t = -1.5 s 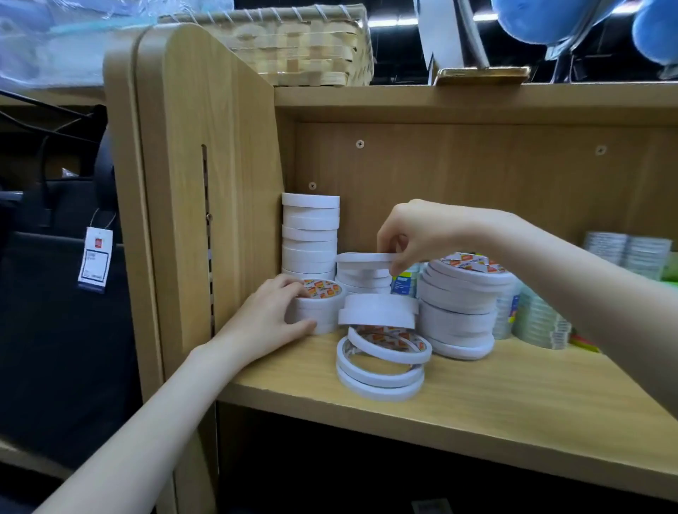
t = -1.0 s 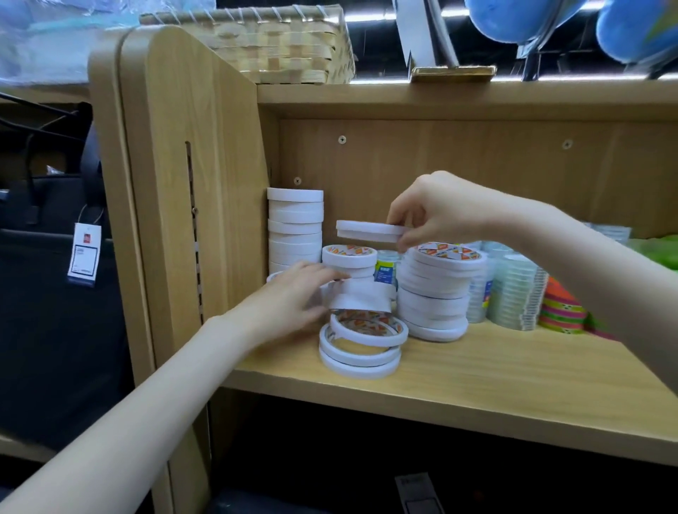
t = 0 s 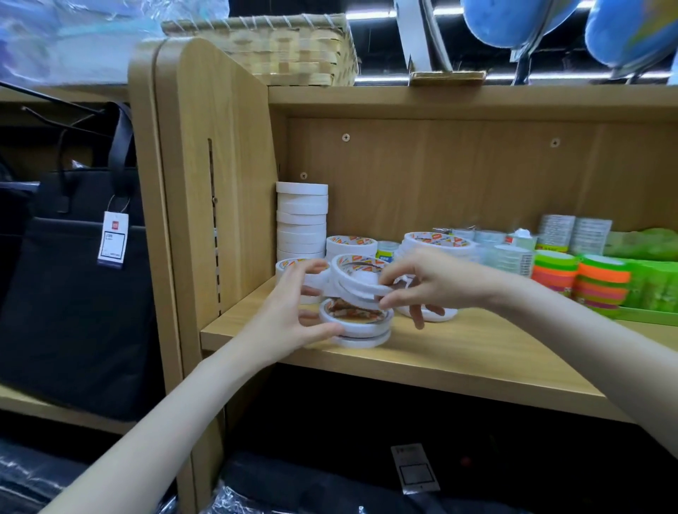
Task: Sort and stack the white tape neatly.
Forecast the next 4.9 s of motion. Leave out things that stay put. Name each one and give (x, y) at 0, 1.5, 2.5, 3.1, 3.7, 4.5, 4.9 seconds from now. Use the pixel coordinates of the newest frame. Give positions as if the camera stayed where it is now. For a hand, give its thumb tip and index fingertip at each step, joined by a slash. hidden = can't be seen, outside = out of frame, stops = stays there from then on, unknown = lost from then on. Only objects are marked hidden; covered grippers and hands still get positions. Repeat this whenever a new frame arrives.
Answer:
thin white tape roll: (362, 274) (393, 264) (388, 304) stops
thin white tape roll: (360, 291) (392, 279) (384, 325) stops
small bunch of wide white tape rolls: (326, 282) (338, 217) (347, 229) (350, 229) (382, 200) (378, 195) (357, 207)
pair of thin white tape rolls: (352, 247) (352, 247) (352, 247) (352, 247) (356, 246) (358, 245) (325, 224)
left hand: (345, 327)/(331, 261) (331, 239)/(328, 230) (316, 250)/(319, 239) (336, 254)/(330, 249) (349, 264)/(350, 252) (350, 266)/(349, 263) (302, 257)/(293, 252)
right hand: (376, 303)/(391, 305) (422, 292)/(418, 292) (354, 260)/(340, 228) (365, 252)/(366, 237) (388, 219)/(390, 210) (381, 214)/(382, 204) (361, 226)/(364, 215)

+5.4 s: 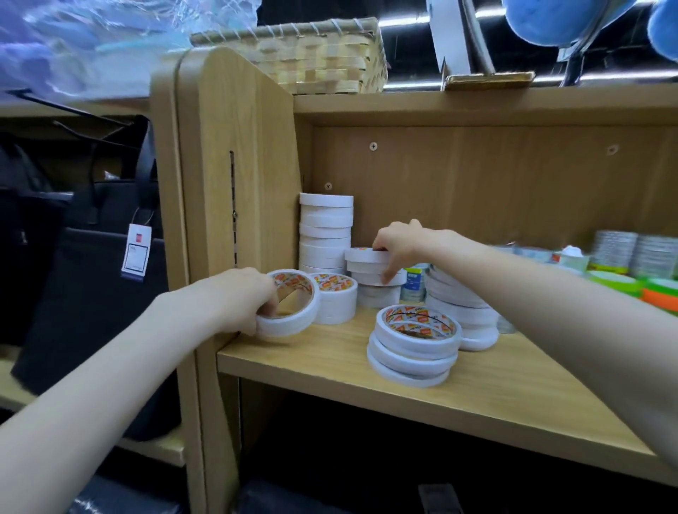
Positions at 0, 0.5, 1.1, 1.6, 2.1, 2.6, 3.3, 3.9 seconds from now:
short even stack of white tape rolls: (332, 298) (332, 298) (332, 298) (331, 321) (333, 320) (280, 323) (273, 320) (273, 320)
pair of thin white tape rolls: (286, 303) (282, 323) (284, 325) (284, 265) (315, 275) (321, 293) (320, 298) (319, 303)
bunch of thin white tape rolls: (458, 288) (458, 288) (458, 288) (458, 288) (458, 288) (458, 288) (458, 288) (477, 279)
left hand: (261, 323)/(271, 322) (263, 325)/(278, 315) (282, 342)/(282, 336) (284, 284)/(282, 274) (310, 275)/(311, 257) (294, 320)/(263, 328) (360, 320)/(370, 295) (397, 368)/(377, 344)
right hand: (380, 283)/(390, 262) (386, 279)/(392, 261) (360, 278)/(349, 267) (360, 321)/(344, 312) (336, 287)/(325, 271) (346, 301)/(341, 288) (409, 257)/(400, 259) (496, 299)/(522, 282)

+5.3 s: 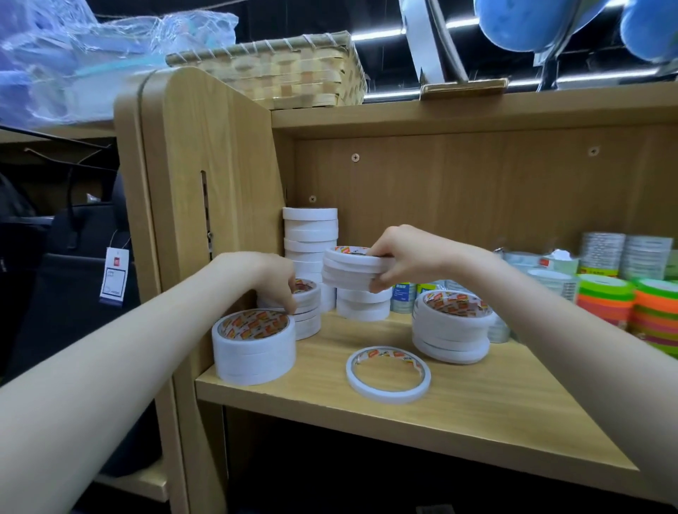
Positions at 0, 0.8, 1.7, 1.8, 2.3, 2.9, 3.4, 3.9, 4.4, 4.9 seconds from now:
bunch of thin white tape rolls: (357, 268) (279, 274) (282, 274) stops
left hand: (301, 311)/(291, 301) (271, 285)/(259, 284) (253, 293)/(255, 293) (253, 295)/(264, 288) (255, 297)/(272, 304) (262, 294)/(282, 295) (261, 301)/(282, 300) (265, 296)/(286, 289) (263, 297)/(275, 282) (260, 290)/(279, 284)
right hand: (374, 287)/(388, 279) (295, 287)/(296, 250) (290, 303)/(318, 241) (287, 304)/(315, 241) (294, 294)/(314, 251) (289, 276)/(299, 262) (284, 290)/(311, 244) (291, 273)/(304, 261) (289, 292)/(300, 273) (287, 301)/(303, 272)

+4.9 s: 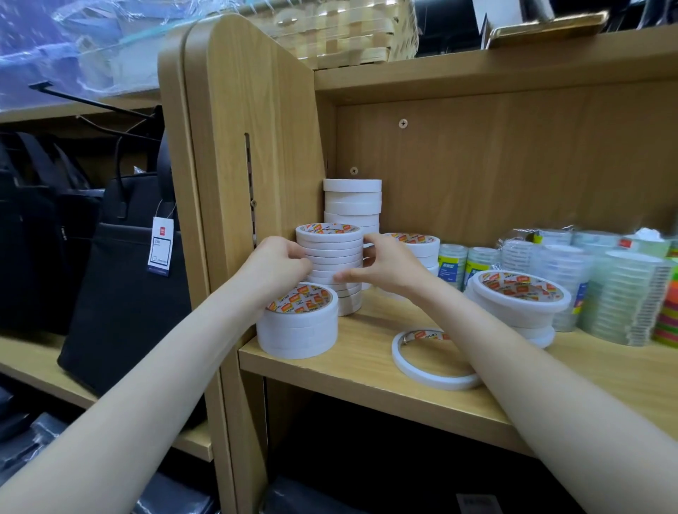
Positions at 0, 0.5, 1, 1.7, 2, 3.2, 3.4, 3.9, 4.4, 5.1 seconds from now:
left hand: (302, 263)/(321, 258) (305, 263)/(323, 255) (306, 252)/(321, 221) (325, 214)/(342, 197) (323, 209)/(343, 188) (328, 208)/(331, 178) (322, 209)/(336, 180) (346, 225)/(357, 221) (344, 222)/(359, 235) (343, 218)/(356, 217)
right hand: (328, 276)/(344, 247) (334, 241)/(357, 225) (334, 287)/(351, 287) (364, 207)/(385, 186) (360, 206)/(386, 180) (352, 208)/(387, 177) (364, 187)/(383, 178) (423, 271)/(414, 257) (397, 261)/(400, 250) (424, 243)/(430, 233)

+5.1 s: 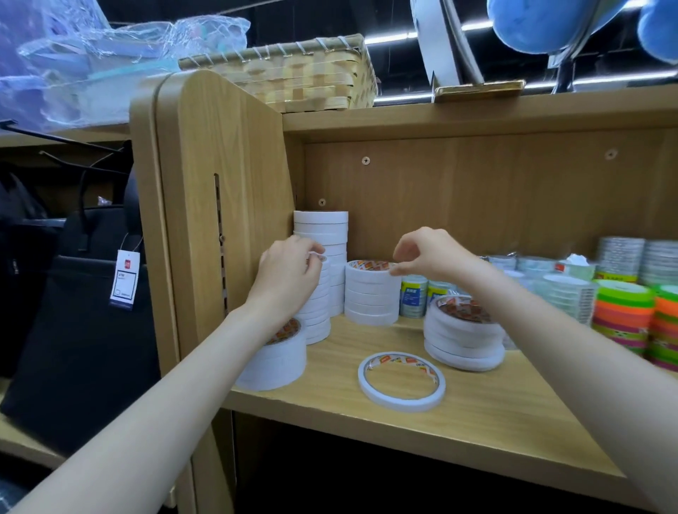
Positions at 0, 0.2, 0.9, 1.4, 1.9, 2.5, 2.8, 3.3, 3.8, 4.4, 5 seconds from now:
thin white tape roll: (402, 380) (402, 380) (402, 380) (402, 380) (402, 380) (402, 284) (382, 294) stops
uneven stack of white tape rolls: (464, 333) (464, 333) (447, 333) (385, 323) stops
left hand: (310, 249)/(322, 248) (359, 268)/(370, 266) (446, 337)/(440, 314) (391, 351)/(376, 306) (360, 323)/(352, 294) (359, 319)/(346, 294) (387, 317)/(365, 288) (388, 313)/(376, 286) (386, 317)/(377, 288) (383, 304)/(374, 288) (387, 352)/(368, 313)
right hand: (387, 271)/(393, 261) (457, 283)/(460, 281) (457, 330)/(461, 308) (400, 355)/(395, 295) (415, 371)/(398, 352) (434, 308)/(440, 300) (399, 312)/(397, 280) (398, 312)/(392, 293) (403, 307)/(394, 289) (402, 304)/(392, 293) (402, 353)/(397, 322)

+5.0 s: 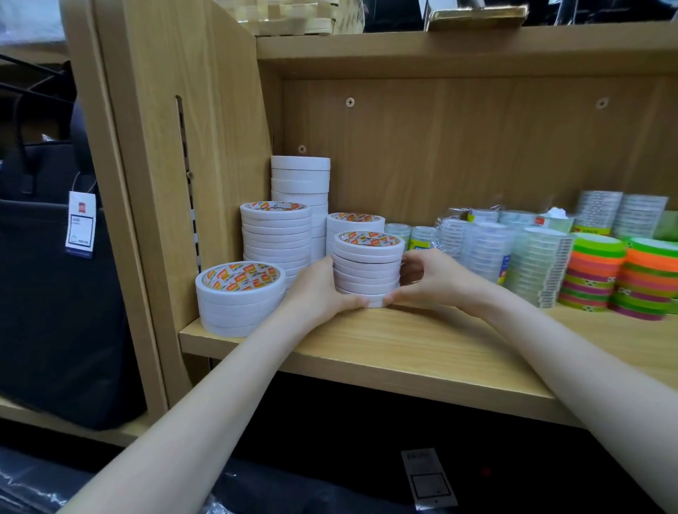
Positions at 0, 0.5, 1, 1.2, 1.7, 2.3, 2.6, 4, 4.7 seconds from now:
thin white tape roll: (369, 244) (370, 244) (367, 243) (370, 243) (371, 244) (417, 212) (386, 237) (342, 254) (342, 254)
uneven stack of white tape rolls: (367, 278) (367, 277) (366, 277) (367, 276) (369, 276) (410, 231) (383, 258) (353, 281) (353, 281)
thin white tape roll: hidden hidden hidden (364, 286) (367, 287) (365, 259) (313, 222) (239, 271) (240, 271)
left hand: (368, 302)/(350, 265) (372, 282)/(353, 256) (363, 294)/(358, 254) (363, 296)/(358, 257) (363, 297)/(351, 257) (381, 273)/(333, 230) (334, 236)/(285, 188) (236, 323)/(192, 269) (227, 323)/(192, 271)
right hand: (384, 302)/(379, 273) (373, 291)/(373, 250) (362, 284)/(372, 221) (361, 280)/(369, 231) (365, 282)/(372, 233) (401, 245)/(416, 211) (374, 276)/(387, 230) (260, 289)/(275, 260) (254, 326)/(276, 255)

